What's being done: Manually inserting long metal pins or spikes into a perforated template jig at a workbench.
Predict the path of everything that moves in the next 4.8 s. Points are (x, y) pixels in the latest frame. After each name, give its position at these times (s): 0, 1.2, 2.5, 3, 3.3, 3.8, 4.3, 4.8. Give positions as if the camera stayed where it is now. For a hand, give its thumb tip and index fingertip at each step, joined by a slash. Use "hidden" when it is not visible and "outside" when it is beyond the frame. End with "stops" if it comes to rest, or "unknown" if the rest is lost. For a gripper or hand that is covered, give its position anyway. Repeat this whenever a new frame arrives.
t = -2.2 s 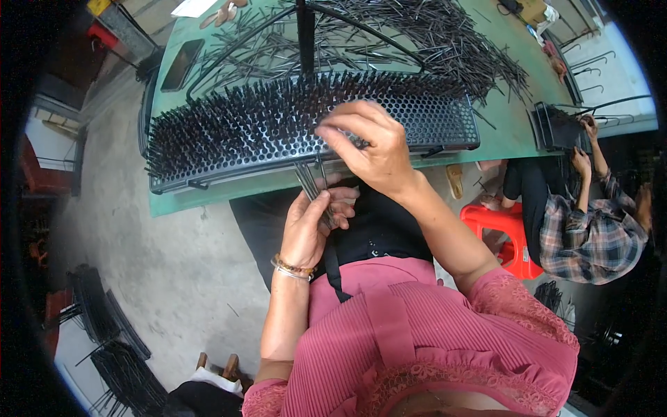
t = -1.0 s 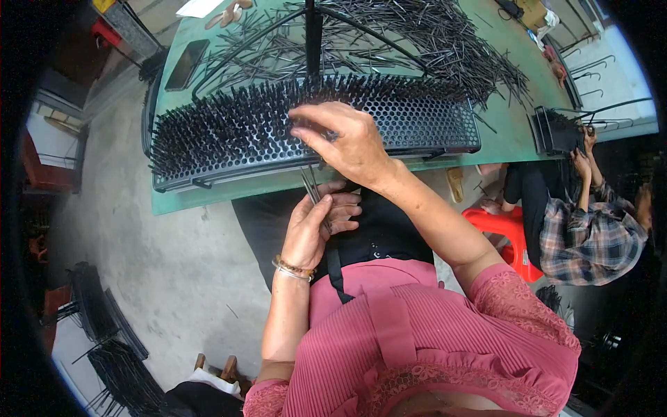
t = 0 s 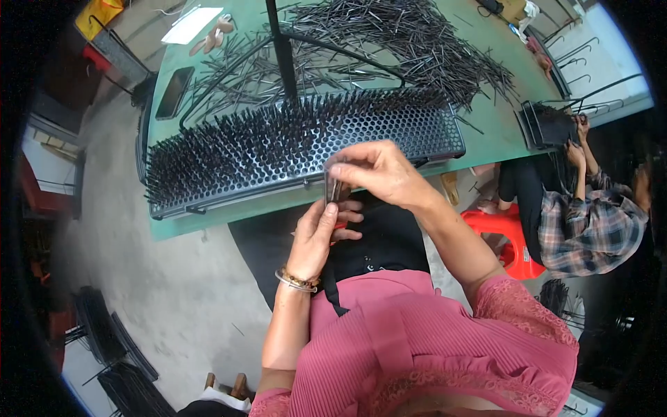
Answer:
left hand: (334, 204)/(348, 198) (331, 200)/(348, 196) (336, 201)/(351, 194) (338, 201)/(354, 196) (333, 198)/(348, 192) (330, 201)/(336, 191) (308, 202)/(308, 189) (325, 207)/(325, 193)
right hand: (335, 169)/(328, 168) (319, 130)/(314, 114) (328, 134)/(320, 123) (329, 143)/(334, 133) (328, 148)/(332, 144) (329, 121)/(326, 106) (321, 124)/(316, 112) (347, 141)/(342, 126)

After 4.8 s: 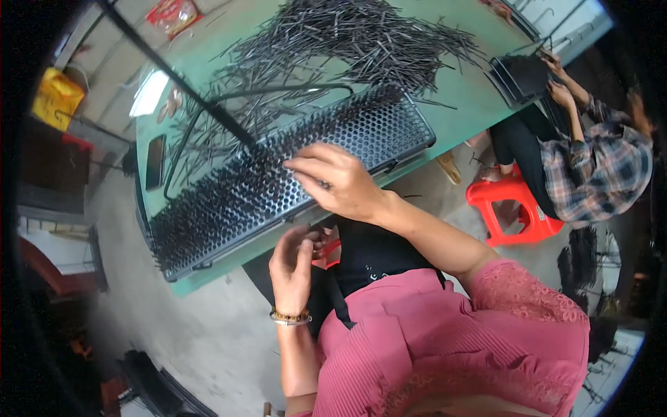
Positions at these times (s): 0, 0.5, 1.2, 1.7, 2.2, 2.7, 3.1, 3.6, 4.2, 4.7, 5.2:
large bundle of dark metal pins: hidden hidden hidden hidden (298, 29) (294, 40) (280, 28) (296, 10) outside (319, 8) (314, 12)
left hand: (307, 239)/(306, 224) (340, 59)/(331, 44) (303, 46)/(300, 17) (305, 29)/(306, 19) (299, 51)/(295, 36) (300, 53)/(292, 33) (281, 36)/(272, 35) outside/(311, 5) outside (343, 3)/(332, 5) (335, 7)/(329, 9)
right hand: (305, 175)/(295, 163) (437, 121)/(437, 115) (428, 132)/(429, 126) (427, 132)/(427, 125) (426, 131)/(427, 125) (425, 131)/(426, 124) (426, 129)/(427, 122) (424, 127)/(425, 122) (396, 10)/(373, 16) (336, 18)/(325, 13) (336, 25)/(323, 17)

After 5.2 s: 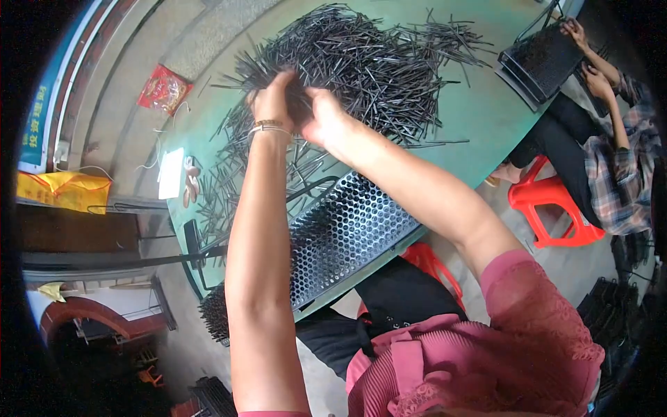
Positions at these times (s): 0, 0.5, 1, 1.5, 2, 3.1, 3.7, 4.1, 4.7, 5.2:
large bundle of dark metal pins: (273, 83) (294, 122) (298, 146) (297, 154) (287, 262) (343, 318) (344, 317) (346, 312) (372, 330) (344, 323)
left hand: (290, 70)/(288, 71) (300, 108)/(312, 105) (315, 142)/(326, 137) (309, 143)/(320, 141) (285, 242)/(295, 228) (359, 327)/(357, 310) (361, 322)/(353, 304) (357, 308)/(359, 299) (388, 334)/(386, 326) (363, 327)/(363, 316)
right hand: (303, 87)/(285, 83) (302, 47)/(276, 97) (268, 70)/(250, 98) (285, 40)/(281, 55) (263, 172)/(269, 184) (326, 277)/(328, 257) (317, 270)/(307, 247) (291, 239)/(279, 217) (295, 239)/(286, 227) (304, 255)/(296, 247)

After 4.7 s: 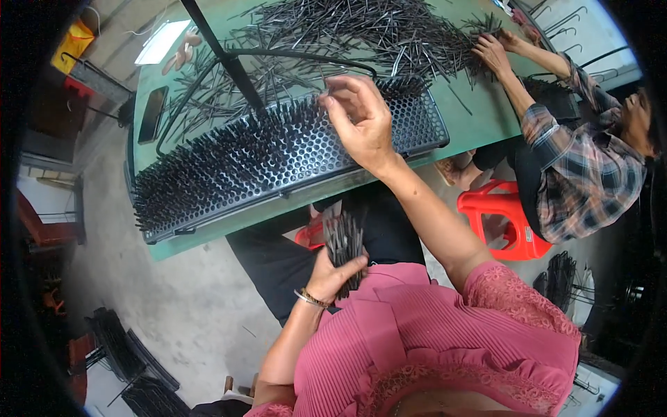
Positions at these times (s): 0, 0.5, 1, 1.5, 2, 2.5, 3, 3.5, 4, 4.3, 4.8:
large bundle of dark metal pins: (345, 250) (328, 226) (334, 215) (334, 208) (338, 214) stops
left hand: (365, 257)/(361, 249) (354, 231)/(351, 222) (357, 218)/(352, 203) (347, 201)/(353, 198) (316, 192)/(354, 200) (350, 206)/(348, 201) (351, 211)/(351, 201) (360, 220)/(354, 206) (356, 211)/(360, 202) stops
right hand: (329, 100)/(331, 83) (330, 120)/(328, 107) (344, 164)/(340, 164) (342, 92)/(344, 86) (334, 94)/(338, 88) (328, 107)/(330, 97) (330, 115)/(331, 104) (325, 167)/(324, 166) (339, 88)/(332, 85) (334, 91)/(329, 84) (330, 98)/(324, 92)

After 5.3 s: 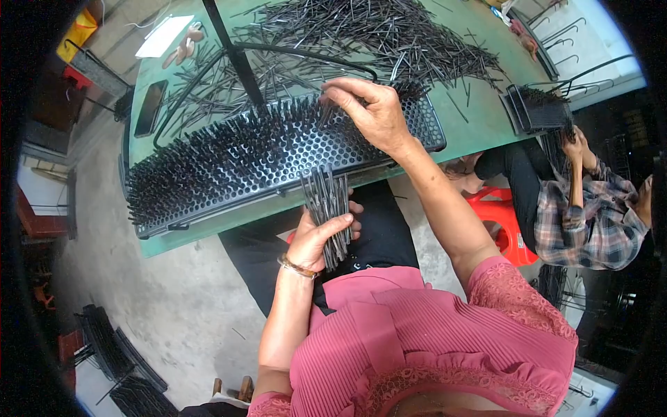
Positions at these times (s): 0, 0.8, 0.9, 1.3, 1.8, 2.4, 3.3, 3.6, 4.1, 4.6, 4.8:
large bundle of dark metal pins: (329, 216) (331, 218) (330, 218) (324, 217) (321, 218) (329, 220) (323, 221) (326, 224) (321, 220) (319, 224) (316, 225)
left hand: (349, 218)/(349, 192) (349, 218)/(348, 200) (349, 217)/(350, 200) (341, 213)/(345, 200) (335, 210)/(341, 195) (345, 214)/(349, 198) (340, 215)/(342, 197) (348, 224)/(347, 200) (339, 217)/(340, 200) (333, 215)/(335, 204) (330, 218)/(329, 201)
right hand: (332, 96)/(328, 88) (323, 116)/(322, 103) (320, 115)/(319, 104) (326, 122)/(328, 106) (345, 154)/(341, 159) (321, 108)/(320, 98) (321, 127)/(316, 117) (318, 172)/(317, 173) (321, 147)/(319, 151) (310, 108)/(308, 99) (301, 115)/(300, 105)

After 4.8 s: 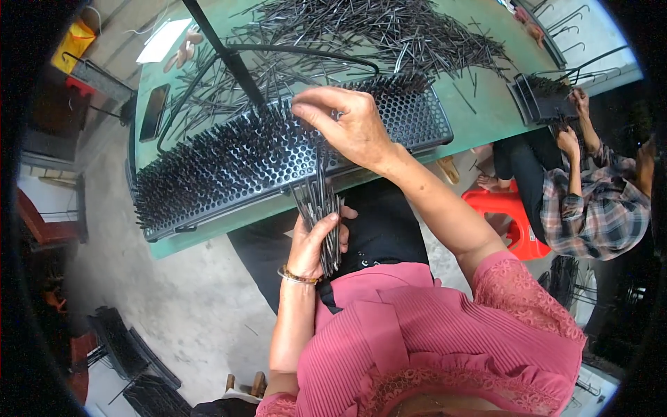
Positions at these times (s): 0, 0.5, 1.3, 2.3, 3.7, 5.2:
right hand: (300, 112)/(299, 102) (307, 112)/(304, 101) (304, 124)/(300, 114) (301, 143)/(291, 131) (319, 110)/(314, 90) (309, 125)/(305, 110)

